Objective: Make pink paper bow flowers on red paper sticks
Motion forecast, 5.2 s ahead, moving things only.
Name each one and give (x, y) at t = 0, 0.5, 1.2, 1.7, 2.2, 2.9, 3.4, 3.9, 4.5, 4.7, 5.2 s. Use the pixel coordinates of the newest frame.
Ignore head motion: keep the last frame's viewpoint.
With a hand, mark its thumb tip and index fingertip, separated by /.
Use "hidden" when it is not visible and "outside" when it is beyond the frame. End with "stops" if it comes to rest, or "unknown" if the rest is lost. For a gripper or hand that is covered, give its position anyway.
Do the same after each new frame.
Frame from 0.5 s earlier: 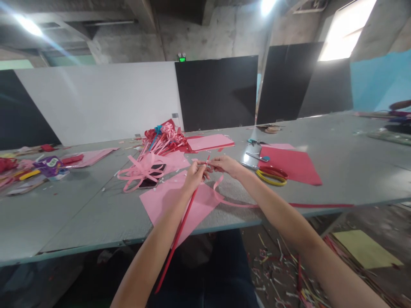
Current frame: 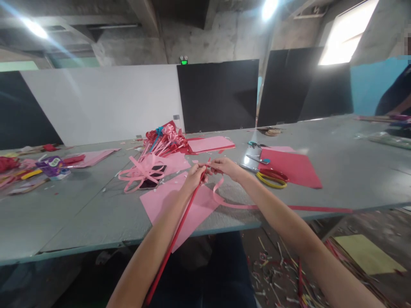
red paper stick: (176, 234) (182, 230) (178, 230) (178, 230) (177, 232) (178, 229) (179, 232) (181, 228) (181, 226) (181, 227) (183, 230)

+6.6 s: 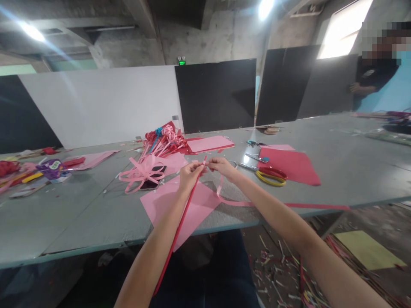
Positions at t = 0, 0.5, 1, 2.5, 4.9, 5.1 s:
red paper stick: (179, 228) (178, 228) (177, 230) (179, 228) (193, 230) (197, 232)
left hand: (206, 164)/(204, 164) (205, 165)/(207, 168) (205, 169)/(206, 167) (205, 167)/(207, 174) (209, 166)/(208, 166) (210, 166)/(209, 168)

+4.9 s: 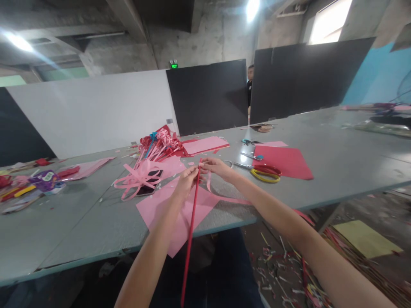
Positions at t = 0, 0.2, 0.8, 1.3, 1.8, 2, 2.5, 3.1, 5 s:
red paper stick: (191, 233) (195, 234) (178, 235) (178, 235) (174, 235) (176, 230) (178, 232) (174, 235) (180, 233)

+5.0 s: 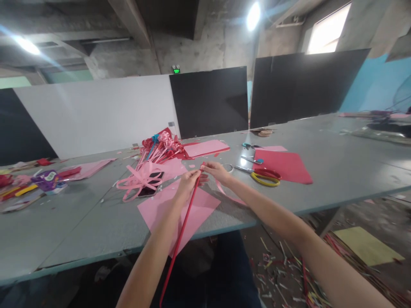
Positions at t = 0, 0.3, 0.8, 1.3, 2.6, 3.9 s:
long pink and red paper strip: (243, 204) (242, 204) (244, 204) (244, 204) (243, 201) (204, 170)

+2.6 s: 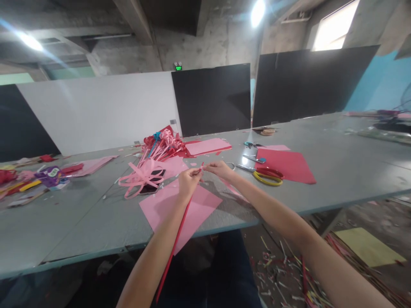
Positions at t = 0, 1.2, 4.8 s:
red paper stick: (177, 234) (176, 235) (208, 278)
long pink and red paper strip: (245, 200) (206, 168) (205, 277)
left hand: (203, 172)/(203, 170) (206, 169)/(205, 169) (204, 284)/(202, 277)

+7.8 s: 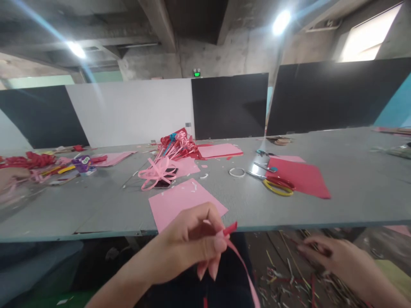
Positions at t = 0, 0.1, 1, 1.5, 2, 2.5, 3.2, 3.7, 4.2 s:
red paper stick: (215, 252) (216, 211) (181, 205) (180, 205) (182, 210) (185, 209) (194, 178) stops
long pink and red paper strip: (248, 275) (251, 249) (241, 211) (219, 217) (224, 216) (228, 215) (222, 218) (227, 220) (226, 218)
left hand: (226, 239)/(218, 240) (230, 201)/(221, 204) (207, 152)/(204, 156) (195, 155)/(193, 162) (201, 162)/(199, 169) (203, 161)/(199, 166) (210, 177)/(208, 176) (201, 174)/(195, 171) (198, 172)/(198, 178)

